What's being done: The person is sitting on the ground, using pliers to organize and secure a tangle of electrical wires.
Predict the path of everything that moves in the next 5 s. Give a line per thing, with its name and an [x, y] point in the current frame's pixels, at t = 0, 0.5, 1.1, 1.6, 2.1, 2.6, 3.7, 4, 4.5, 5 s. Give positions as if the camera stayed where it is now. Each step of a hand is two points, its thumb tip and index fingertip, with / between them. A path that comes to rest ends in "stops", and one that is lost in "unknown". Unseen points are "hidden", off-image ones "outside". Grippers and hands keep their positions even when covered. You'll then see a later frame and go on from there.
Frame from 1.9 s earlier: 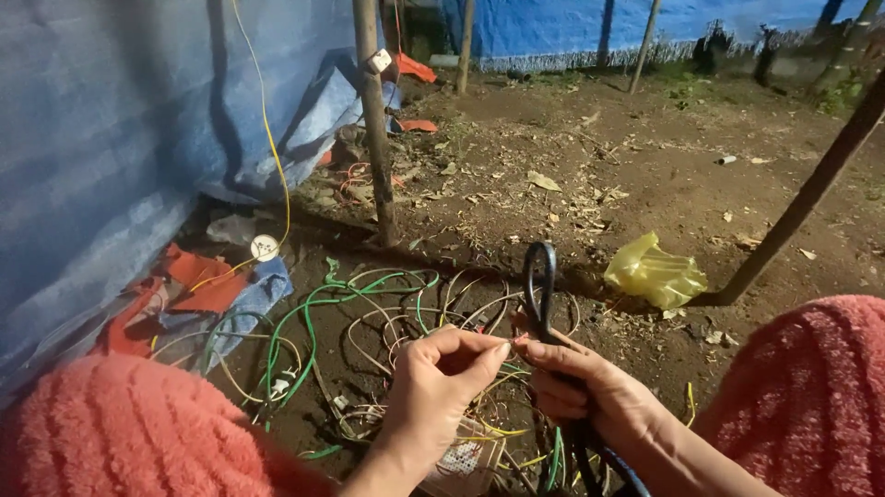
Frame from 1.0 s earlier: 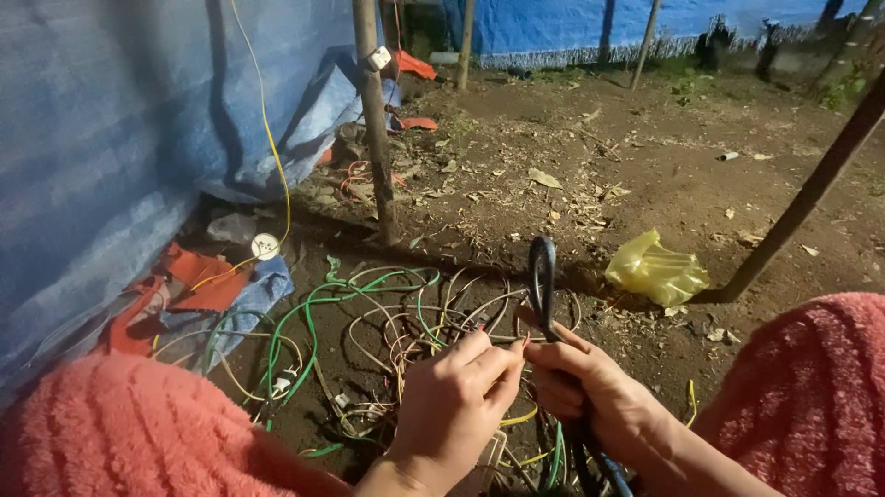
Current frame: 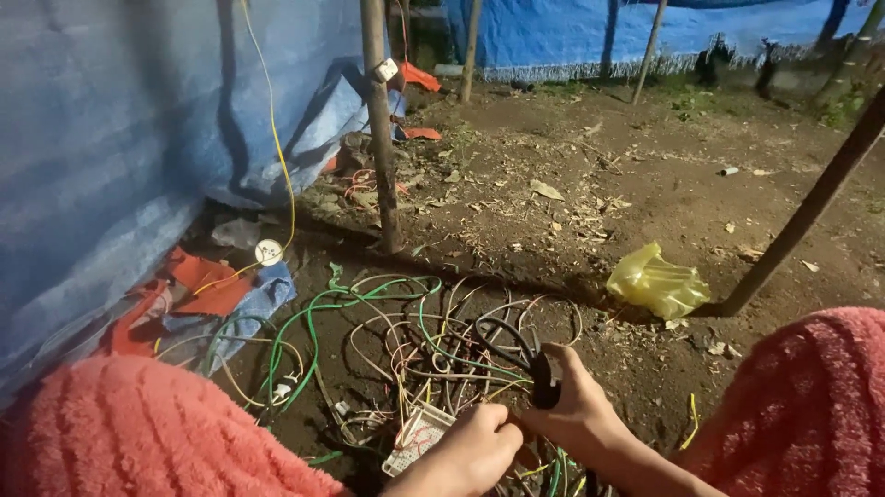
black scissors: [543, 384] [537, 390] [529, 396] [533, 391] [522, 392] [525, 391] [514, 399] stops
white perforated electronics box: [420, 440] [424, 437] [425, 437] [428, 436] [429, 436] [429, 433] [481, 460] stops
left hand: [512, 433]/[520, 451] [504, 440]/[509, 452] [509, 419]/[509, 439] [513, 408]/[516, 442] [517, 427]/[524, 456] [521, 414]/[535, 431] [471, 400]/[488, 399] [474, 412]/[483, 407] [470, 403]/[479, 384] [471, 398]/[485, 396]
right hand: [525, 418]/[540, 347] [517, 426]/[529, 346] [517, 439]/[518, 347] [516, 436]/[523, 346] [503, 428]/[510, 351] [517, 430]/[514, 342] [507, 389]/[487, 393] [506, 395]/[476, 370] [510, 392]/[496, 396] [509, 400]/[485, 355]

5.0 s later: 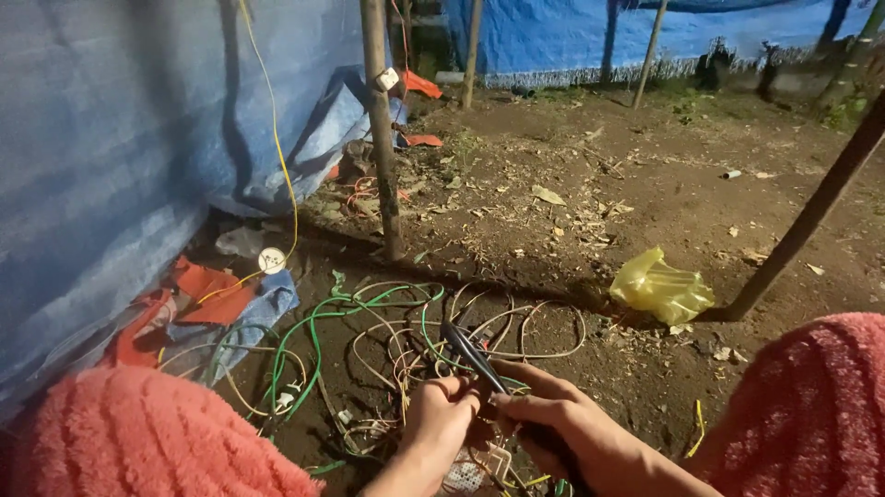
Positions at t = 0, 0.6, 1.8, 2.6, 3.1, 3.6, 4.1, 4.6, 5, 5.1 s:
black scissors: [512, 405] [524, 395] [507, 398] [500, 399] [499, 399] [495, 399] [489, 394] stops
thin red wire: [481, 387] [485, 369] [484, 378] [483, 352] stops
left hand: [470, 405]/[484, 402] [478, 391]/[491, 383] [473, 374]/[485, 385] [468, 361]/[484, 386] [469, 361]/[482, 387] [472, 363]/[480, 390] [471, 365]/[483, 387] [474, 363]/[476, 399] [472, 361]/[462, 403] [475, 364]/[475, 402]
right hand: [508, 406]/[484, 361] [527, 390]/[504, 381] [500, 397]/[504, 351] [494, 414]/[490, 345] [495, 420]/[488, 357] [492, 414]/[480, 350] [490, 397]/[481, 351] [488, 397]/[476, 369] stops

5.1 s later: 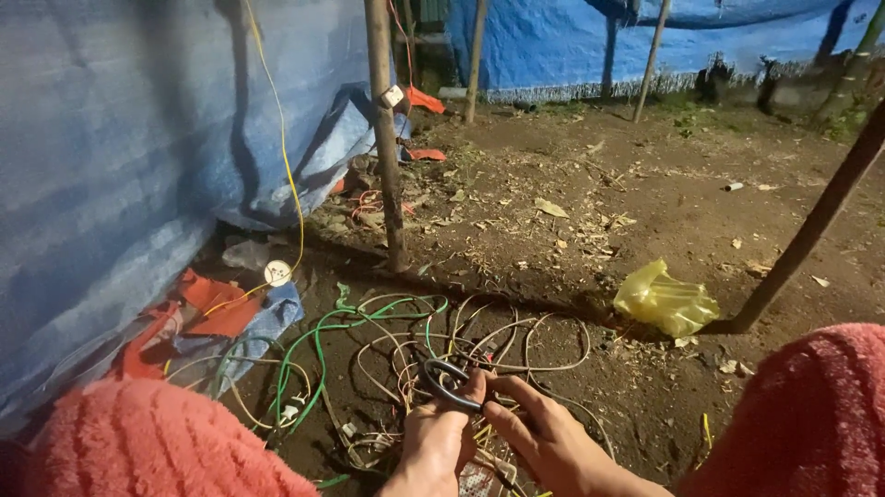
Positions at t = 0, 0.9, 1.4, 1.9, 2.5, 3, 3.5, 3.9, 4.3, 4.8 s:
left hand: [479, 376]/[479, 414] [478, 374]/[480, 399] [479, 375]/[487, 396] [478, 372]/[491, 393] [476, 367]/[488, 395] [485, 371]/[482, 402] [482, 368]/[485, 402] [480, 392]/[480, 408] [482, 386]/[486, 407] [486, 388]/[493, 401]
right hand: [492, 406]/[479, 386] [492, 412]/[485, 363] [494, 409]/[483, 392] [494, 412]/[482, 391] [495, 414]/[486, 386] [494, 415]/[484, 380] [495, 415]/[489, 379] [507, 404]/[488, 383] [494, 419]/[487, 388] [499, 410]/[493, 368]

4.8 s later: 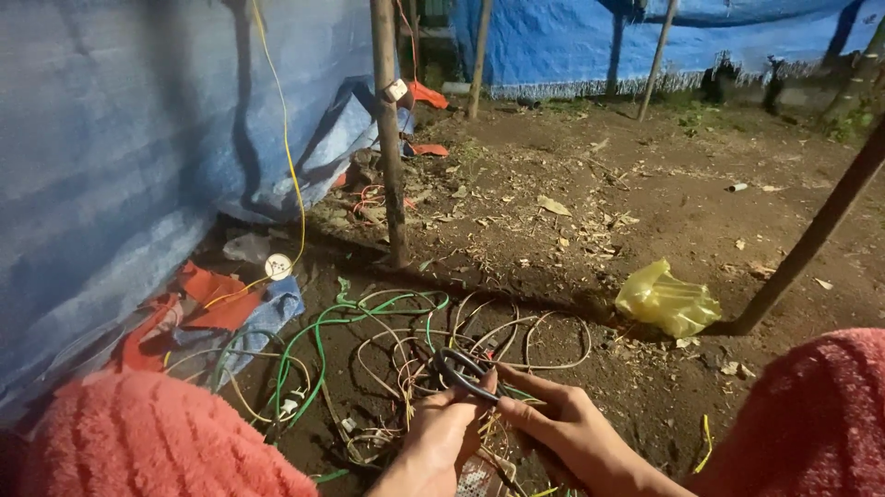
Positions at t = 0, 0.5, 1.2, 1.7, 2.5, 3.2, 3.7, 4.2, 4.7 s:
black scissors: [503, 396] [502, 400] [510, 404] [508, 402] [530, 385] [596, 385] [596, 388] [550, 391] [566, 385]
thin red wire: [492, 363] [489, 367] [489, 366] [489, 362] [489, 363] [495, 225] [489, 229] [498, 282] [524, 270]
white perforated electronics box: [478, 478] [481, 480] [482, 476] [487, 480] [482, 478] [470, 496] outside [480, 491] outside
left hand: [489, 385]/[496, 398] [489, 380]/[497, 403] [485, 384]/[487, 397] [481, 368]/[499, 392] [488, 368]/[488, 390] [473, 276]/[503, 233] [466, 267]/[499, 231] [477, 307]/[497, 292] [498, 312]/[517, 299]
right hand: [503, 407]/[497, 366] [503, 406]/[486, 383] [511, 404]/[492, 372] [506, 404]/[498, 363] [539, 380]/[520, 353] [594, 344]/[553, 341] [589, 346]/[549, 344] [531, 358]/[508, 298] [547, 351]/[526, 263]

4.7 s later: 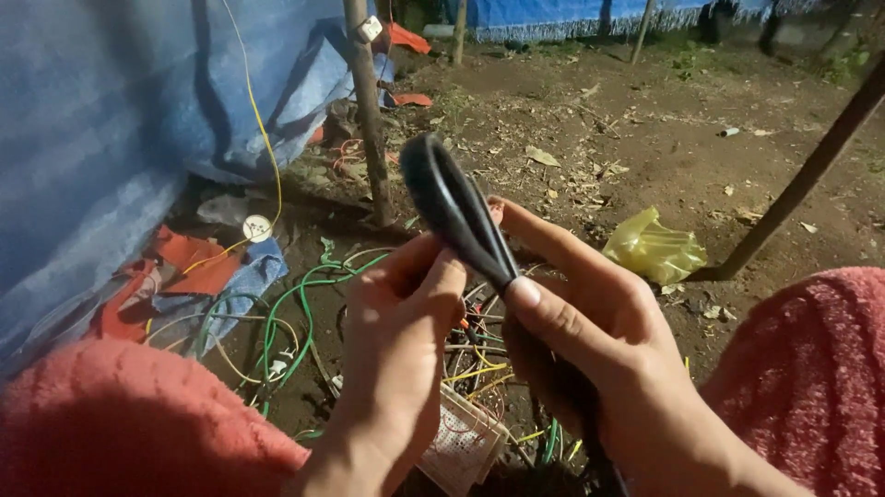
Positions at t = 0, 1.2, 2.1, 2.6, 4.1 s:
black scissors: [536, 324] [538, 306] [519, 355] [556, 351] [502, 362]
thin red wire: [494, 207] [457, 214] [467, 295] [473, 299] [474, 294]
left hand: [468, 254]/[488, 240] [464, 246]/[478, 202] [464, 316]/[472, 298] [464, 318]/[470, 302] [452, 314]/[475, 313]
right hand: [515, 288]/[497, 200] [532, 271]/[493, 181] [506, 332]/[491, 274] [552, 306]/[559, 349] [490, 348]/[485, 288]

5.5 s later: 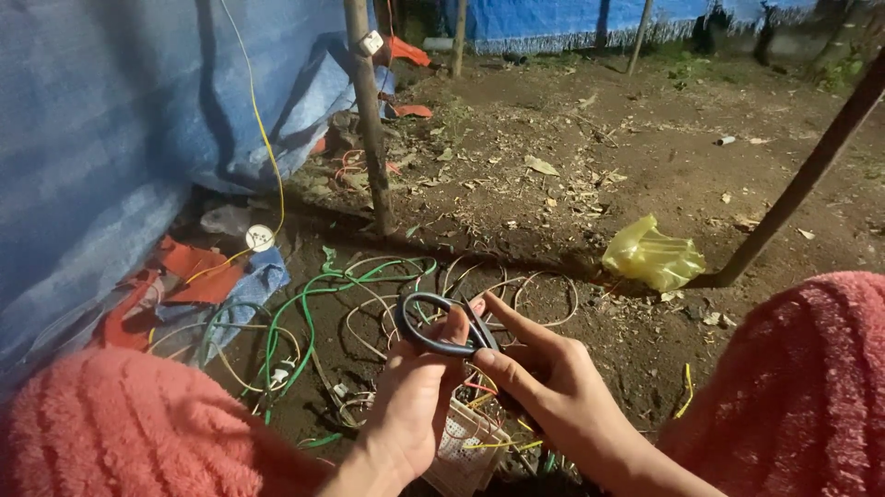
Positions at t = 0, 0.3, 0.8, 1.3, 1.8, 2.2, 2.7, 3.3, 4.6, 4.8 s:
left hand: [456, 322]/[467, 333] [456, 323]/[469, 332] [457, 324]/[471, 330] [459, 322]/[473, 335] [456, 317]/[469, 333] [460, 316]/[471, 333] [464, 323]/[471, 337] [465, 328]/[476, 341] [466, 324]/[465, 360] [457, 316]/[487, 315]
right hand: [479, 363]/[483, 297] [477, 363]/[482, 297] [473, 366]/[477, 302] [471, 368]/[476, 305] [473, 364]/[480, 308] [469, 361]/[479, 308] [478, 365]/[479, 304] [480, 364]/[469, 324] [488, 358]/[476, 320] [488, 352]/[489, 309]

